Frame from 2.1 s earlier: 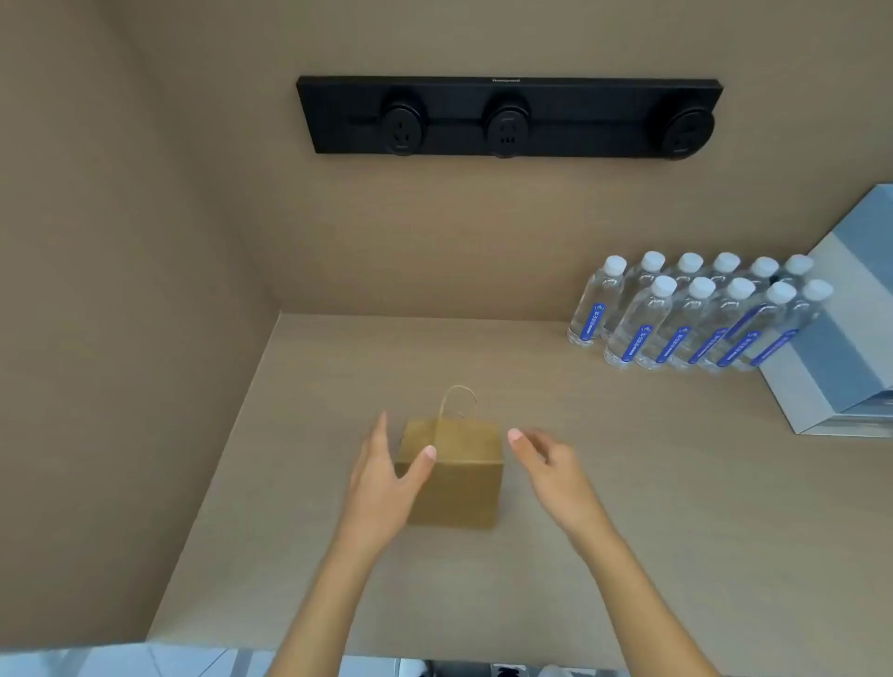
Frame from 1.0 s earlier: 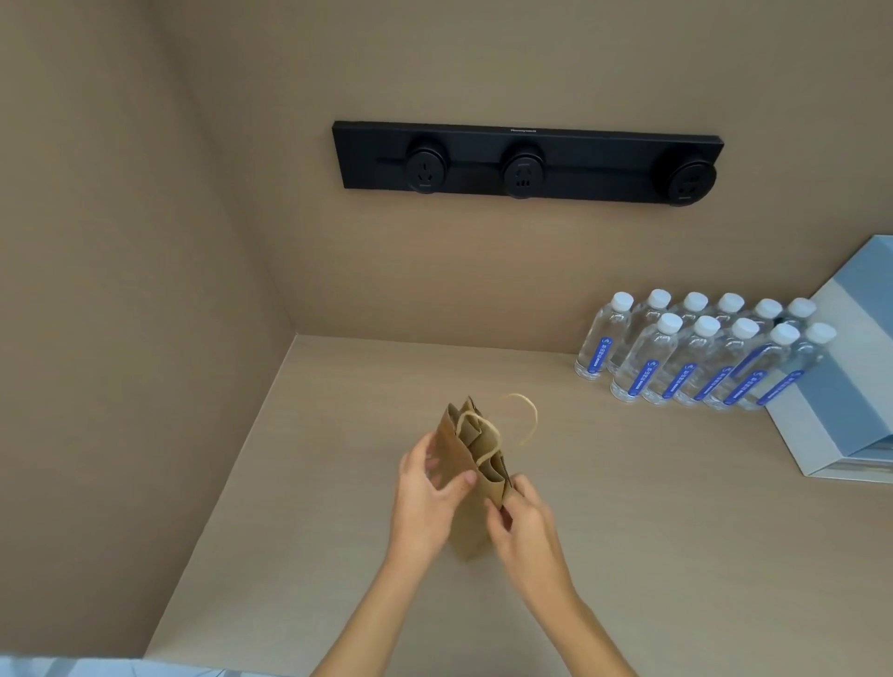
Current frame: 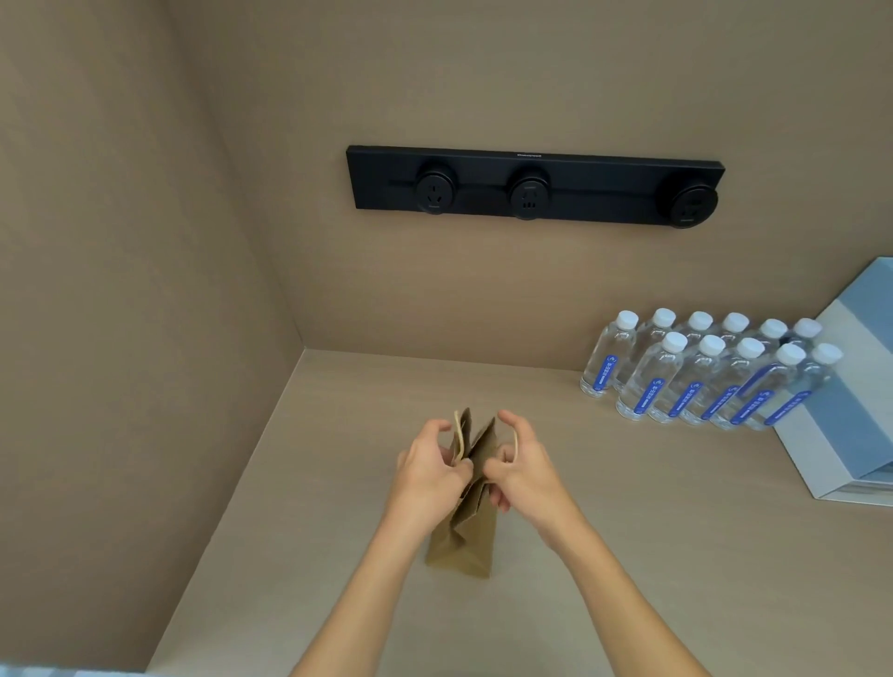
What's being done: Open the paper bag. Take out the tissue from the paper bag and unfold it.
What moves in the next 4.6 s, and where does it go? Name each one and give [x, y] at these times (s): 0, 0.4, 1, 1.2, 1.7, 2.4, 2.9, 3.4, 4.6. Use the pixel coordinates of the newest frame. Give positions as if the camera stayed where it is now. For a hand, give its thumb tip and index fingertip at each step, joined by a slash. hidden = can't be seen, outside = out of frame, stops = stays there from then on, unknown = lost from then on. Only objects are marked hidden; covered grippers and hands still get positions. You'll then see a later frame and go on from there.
brown paper bag: [466, 503] [465, 507] [452, 529] [452, 531] [449, 532] [460, 552] [465, 541] [455, 519] [476, 546]
white tissue: hidden [462, 498] [462, 498] [462, 498] [462, 498] [462, 498] [412, 545] [387, 536] [508, 453]
left hand: [466, 463]/[457, 427] [419, 453]/[416, 470] [423, 456]/[418, 474] [433, 458]/[424, 467] [402, 508]/[400, 492] [387, 557]/[409, 532] [395, 556]/[419, 493] [391, 535]/[407, 473] [480, 455]/[485, 465]
right hand: [488, 469]/[496, 415] [528, 482]/[510, 435] [563, 526]/[508, 489] [553, 500]/[492, 481] [467, 496]/[472, 493] [524, 555]/[505, 536] [491, 559]/[475, 550] [461, 535]/[460, 541] [505, 453]/[499, 451]

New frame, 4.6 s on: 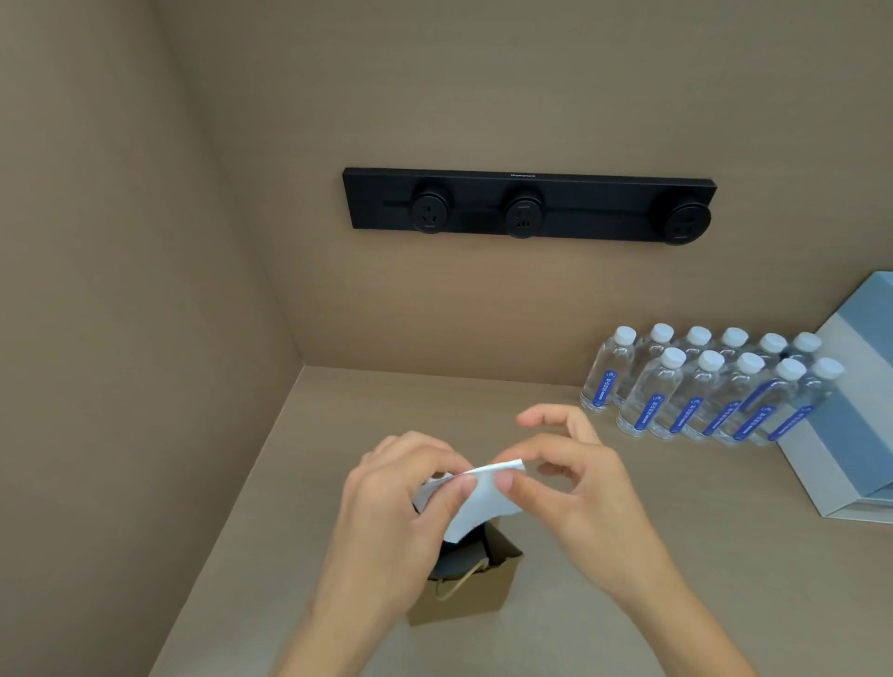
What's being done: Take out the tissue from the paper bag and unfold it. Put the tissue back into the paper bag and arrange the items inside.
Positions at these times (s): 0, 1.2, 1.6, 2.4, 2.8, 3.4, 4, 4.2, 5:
brown paper bag: [467, 575] [444, 546] [448, 571] [454, 563] [453, 566] [451, 563] [462, 586] [466, 585] [469, 572]
white tissue: [474, 500] [429, 525] [416, 577] hidden hidden hidden hidden hidden hidden
paper cup: [445, 582] [445, 582] [445, 583] [443, 584] [431, 589] [424, 571] [437, 578] stops
left hand: [472, 480]/[476, 490] [403, 592]/[416, 530] [409, 627]/[406, 516] [419, 612]/[407, 513] [421, 611]/[406, 510] [420, 613]/[406, 512] [414, 625]/[398, 519] [416, 631]/[413, 517] [425, 616]/[405, 507]
right hand: [498, 477]/[491, 475] [470, 554]/[458, 537] [427, 562]/[423, 569] [451, 555]/[453, 558] [432, 582]/[429, 580] [445, 596]/[449, 612] [528, 568]/[490, 544] [542, 562]/[505, 536] [485, 594]/[490, 595]

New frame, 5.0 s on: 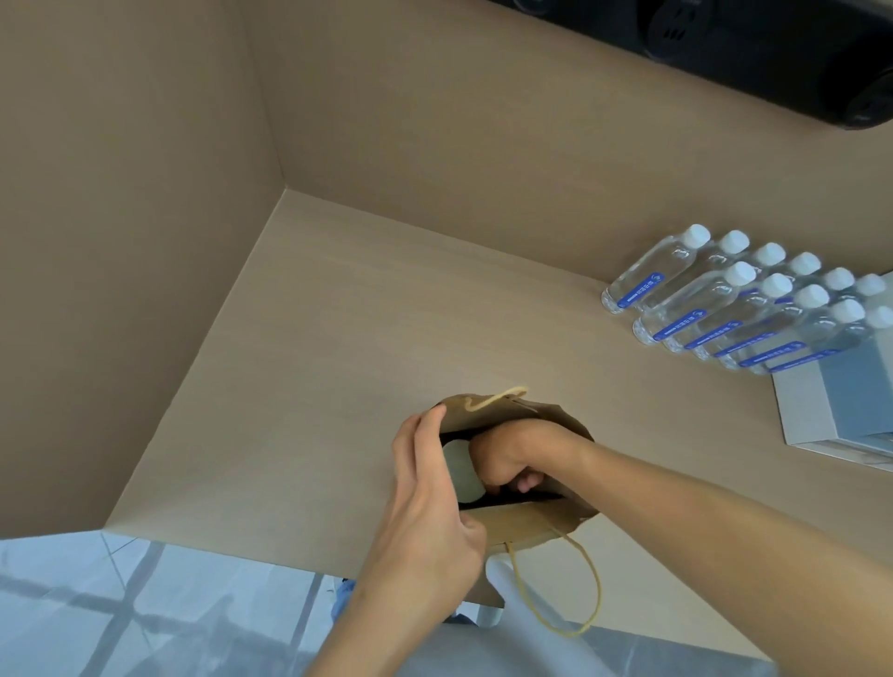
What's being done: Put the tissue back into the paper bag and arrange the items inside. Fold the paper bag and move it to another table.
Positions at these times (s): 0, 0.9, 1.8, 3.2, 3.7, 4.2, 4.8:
brown paper bag: [513, 477] [519, 479] [517, 461] [516, 484] [503, 481] [675, 563] outside
thin black stirrer: hidden [461, 480] [492, 470] hidden hidden hidden hidden
left hand: [459, 514]/[448, 400] [465, 502]/[465, 400] [483, 480]/[476, 394] [484, 489]/[477, 450] [473, 468]/[482, 455] [658, 523]/[674, 524] outside
right hand: [496, 482]/[501, 483] [482, 482]/[472, 476] [588, 417]/[555, 429] [546, 490]/[556, 439] [536, 471]/[539, 470] [718, 571]/[725, 564] outside

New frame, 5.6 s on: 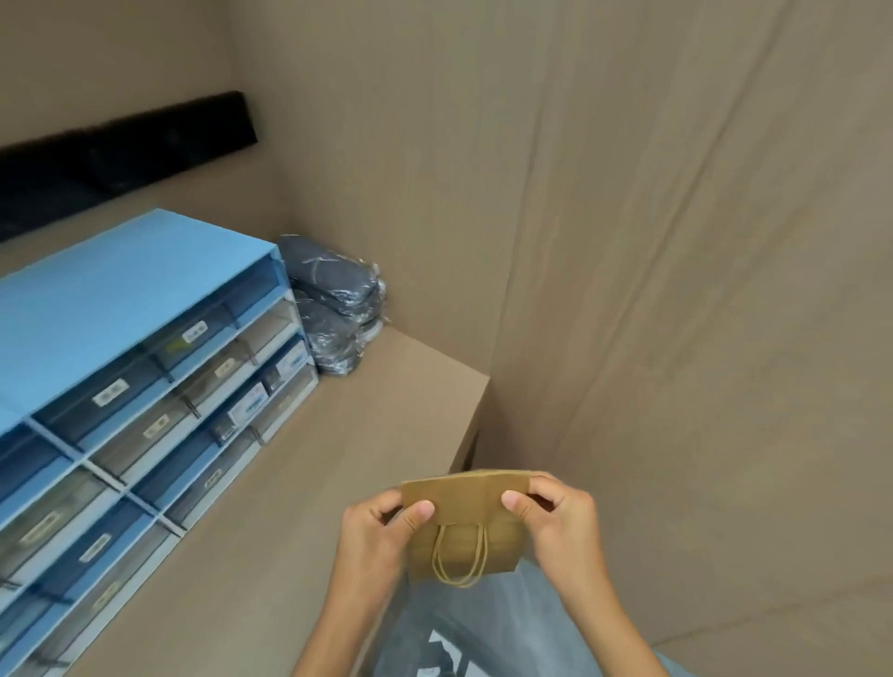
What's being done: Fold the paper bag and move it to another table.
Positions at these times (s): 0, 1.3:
brown paper bag: [465, 523] [316, 412]
left hand: [428, 509]/[440, 502] [290, 433]/[281, 419]
right hand: [507, 499]/[501, 504] [322, 386]/[309, 380]

